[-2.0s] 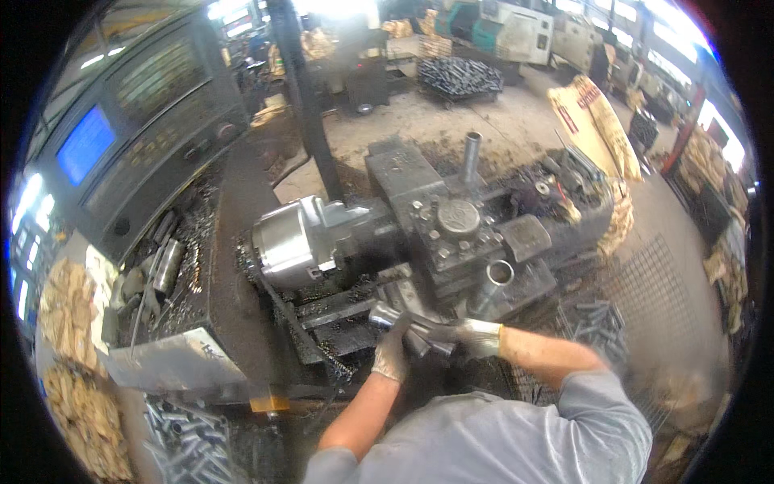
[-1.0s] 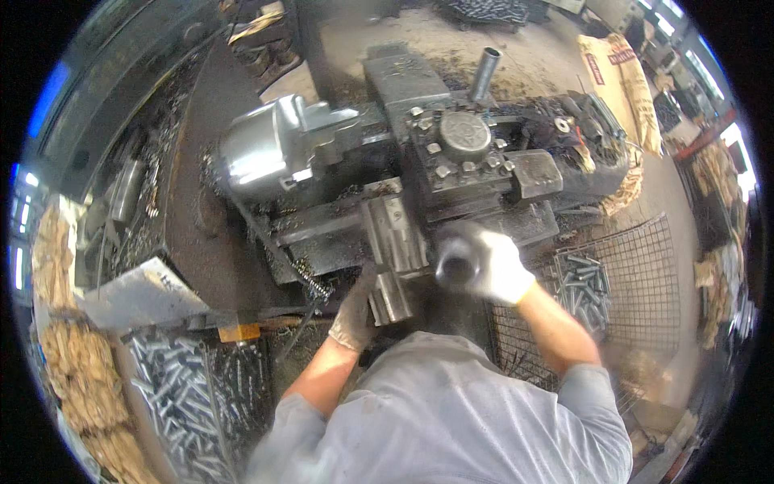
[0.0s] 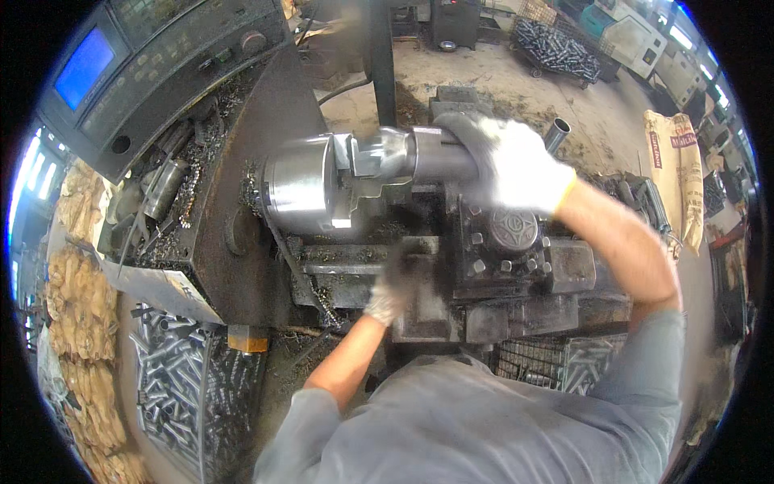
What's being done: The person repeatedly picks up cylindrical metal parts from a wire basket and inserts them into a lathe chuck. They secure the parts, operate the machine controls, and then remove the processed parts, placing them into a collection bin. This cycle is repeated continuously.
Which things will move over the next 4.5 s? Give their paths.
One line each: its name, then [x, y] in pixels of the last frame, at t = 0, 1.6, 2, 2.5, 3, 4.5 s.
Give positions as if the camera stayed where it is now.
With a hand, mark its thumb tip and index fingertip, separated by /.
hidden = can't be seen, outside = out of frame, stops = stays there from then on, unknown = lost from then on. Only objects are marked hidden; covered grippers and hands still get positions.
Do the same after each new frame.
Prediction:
flared steel tube: [417, 154] [420, 181] [420, 181] hidden hidden hidden
left hand: [416, 262]/[409, 244] [230, 149]/[199, 116] [321, 215]/[301, 195] outside outside [205, 428]/[198, 432]
right hand: [468, 182]/[449, 131] [463, 352]/[460, 326] [456, 368]/[450, 351] [327, 449]/[320, 444] outside [204, 407]/[203, 395]

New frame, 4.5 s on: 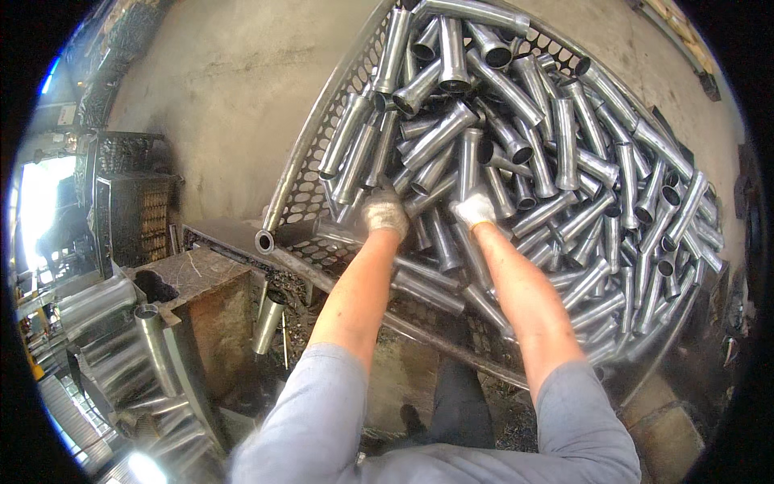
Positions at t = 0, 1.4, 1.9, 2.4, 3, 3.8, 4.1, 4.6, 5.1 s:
flared steel tube: [382, 151] outside outside outside stops
flared steel tube: [470, 163] outside outside stops
left hand: [400, 211]/[376, 177] outside outside outside outside outside outside outside outside
right hand: [449, 208]/[471, 196] outside outside outside [192, 467]/[186, 456] [215, 479]/[212, 471] outside outside outside

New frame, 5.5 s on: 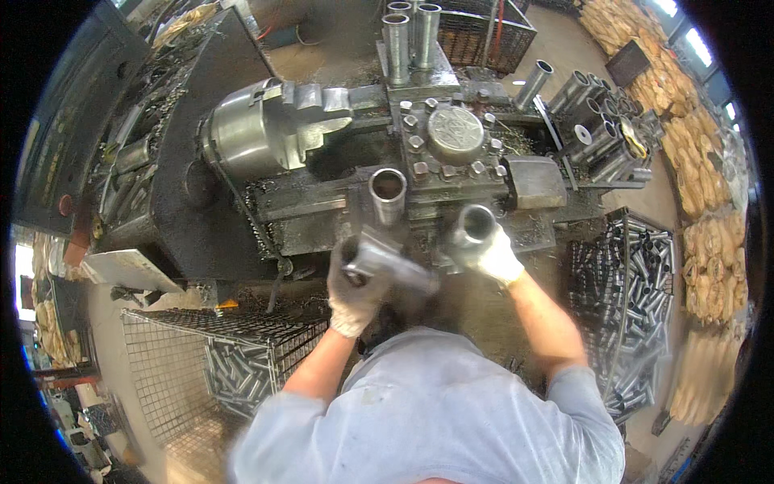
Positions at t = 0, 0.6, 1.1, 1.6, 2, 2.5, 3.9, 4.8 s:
flared steel tube: [469, 234] [464, 234] [464, 234] [464, 234] [464, 234] [464, 234] outside outside
flared steel tube: [389, 266] [308, 273] [349, 78] [369, 109] [359, 102] [364, 105] hidden hidden
steel split sleeve half: [371, 244] [356, 240] [368, 70] hidden hidden hidden hidden hidden
steel split sleeve half: [373, 280] [305, 281] [372, 87] hidden hidden hidden hidden hidden
left hand: [386, 266]/[360, 241] [263, 257]/[303, 236] [290, 251]/[290, 239] [221, 327]/[236, 321] [222, 324]/[231, 324] [125, 231]/[102, 221] [441, 453]/[443, 453] [558, 483]/[570, 472]
right hand: [453, 248]/[460, 224] [360, 249]/[367, 234] [401, 90]/[375, 61] [391, 130]/[376, 106] [370, 119]/[355, 96] [536, 144]/[537, 126] outside outside

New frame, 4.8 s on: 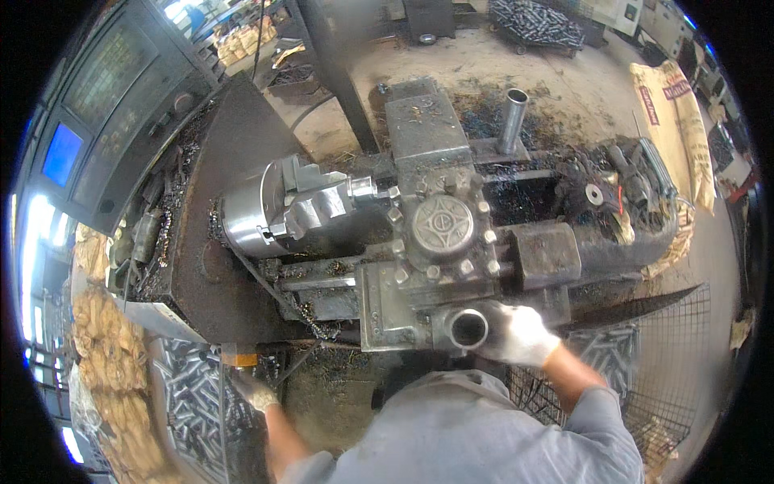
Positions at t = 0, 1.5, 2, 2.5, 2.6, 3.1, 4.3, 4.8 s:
flared steel tube: [359, 188] [372, 194] [442, 107] [352, 335] [372, 334] [529, 385] hidden hidden
flared steel tube: [462, 328] [459, 331] [459, 331] [459, 331] [459, 331] [459, 331] [289, 268] [378, 182]
steel split sleeve half: hidden hidden [456, 113] [380, 316] [394, 320] [405, 310] [330, 269] hidden
steel split sleeve half: hidden hidden [447, 121] [363, 326] [380, 330] [370, 332] [311, 287] hidden
left hand: [241, 372]/[232, 374] [271, 184]/[257, 164] [274, 181]/[257, 165] [355, 301]/[372, 269] [374, 300]/[390, 294] [355, 310]/[376, 311] [273, 309]/[281, 259] [302, 372]/[304, 368]
right hand: [475, 342]/[477, 308] [387, 204]/[390, 189] [449, 148]/[457, 112] [368, 337]/[374, 325] [392, 337]/[395, 337] [534, 414]/[550, 398] [319, 313]/[336, 260] [412, 199]/[406, 175]

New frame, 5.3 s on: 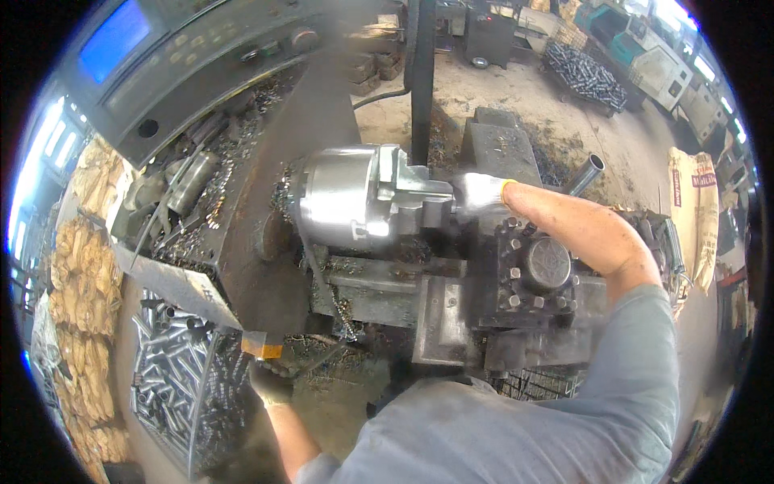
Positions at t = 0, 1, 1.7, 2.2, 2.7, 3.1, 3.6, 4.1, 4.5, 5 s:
left hand: [255, 359]/[262, 354] [273, 101]/[247, 55] [357, 452]/[352, 450] outside outside outside outside outside [433, 466]/[436, 462] outside
right hand: [466, 225]/[458, 204] [464, 391]/[460, 368] [413, 390]/[400, 381] outside outside unknown

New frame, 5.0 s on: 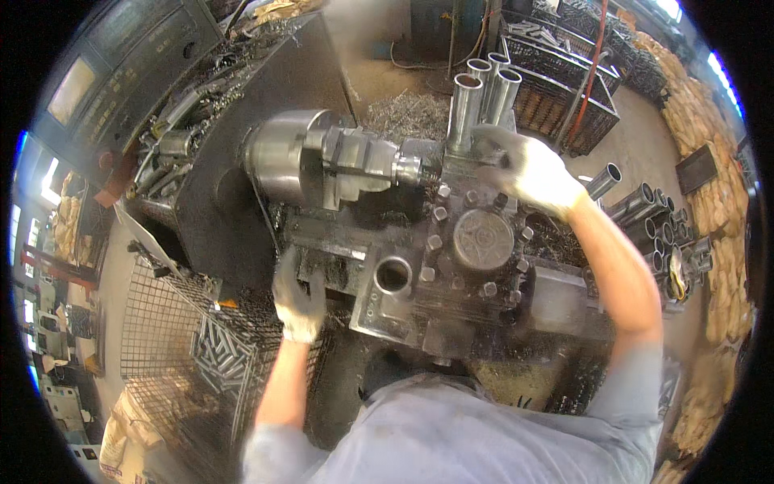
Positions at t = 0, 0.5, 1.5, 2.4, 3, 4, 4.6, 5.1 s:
flared steel tube: [391, 280] [391, 280] [391, 280] [391, 280] [337, 265] [453, 154] [428, 176] [431, 172]
flared steel tube: [409, 168] [409, 168] [453, 149] [401, 349] [453, 344] stops
steel split sleeve half: hidden hidden [484, 145] [380, 312] [373, 314] [455, 144] hidden hidden
steel split sleeve half: hidden hidden [477, 164] [342, 332] [323, 275] [457, 163] hidden hidden
left hand: [315, 273]/[292, 249] [315, 168]/[309, 113] [324, 148]/[309, 106] [339, 301]/[357, 298] [314, 247]/[325, 232] [347, 261]/[349, 250] [216, 312]/[230, 315] [203, 299]/[199, 295]
right hand: [479, 180]/[480, 144] [431, 79]/[432, 72] [493, 190]/[510, 155] [399, 366]/[406, 343] [383, 333]/[390, 318] [478, 163]/[466, 132] [440, 197]/[449, 182] [551, 181]/[555, 175]

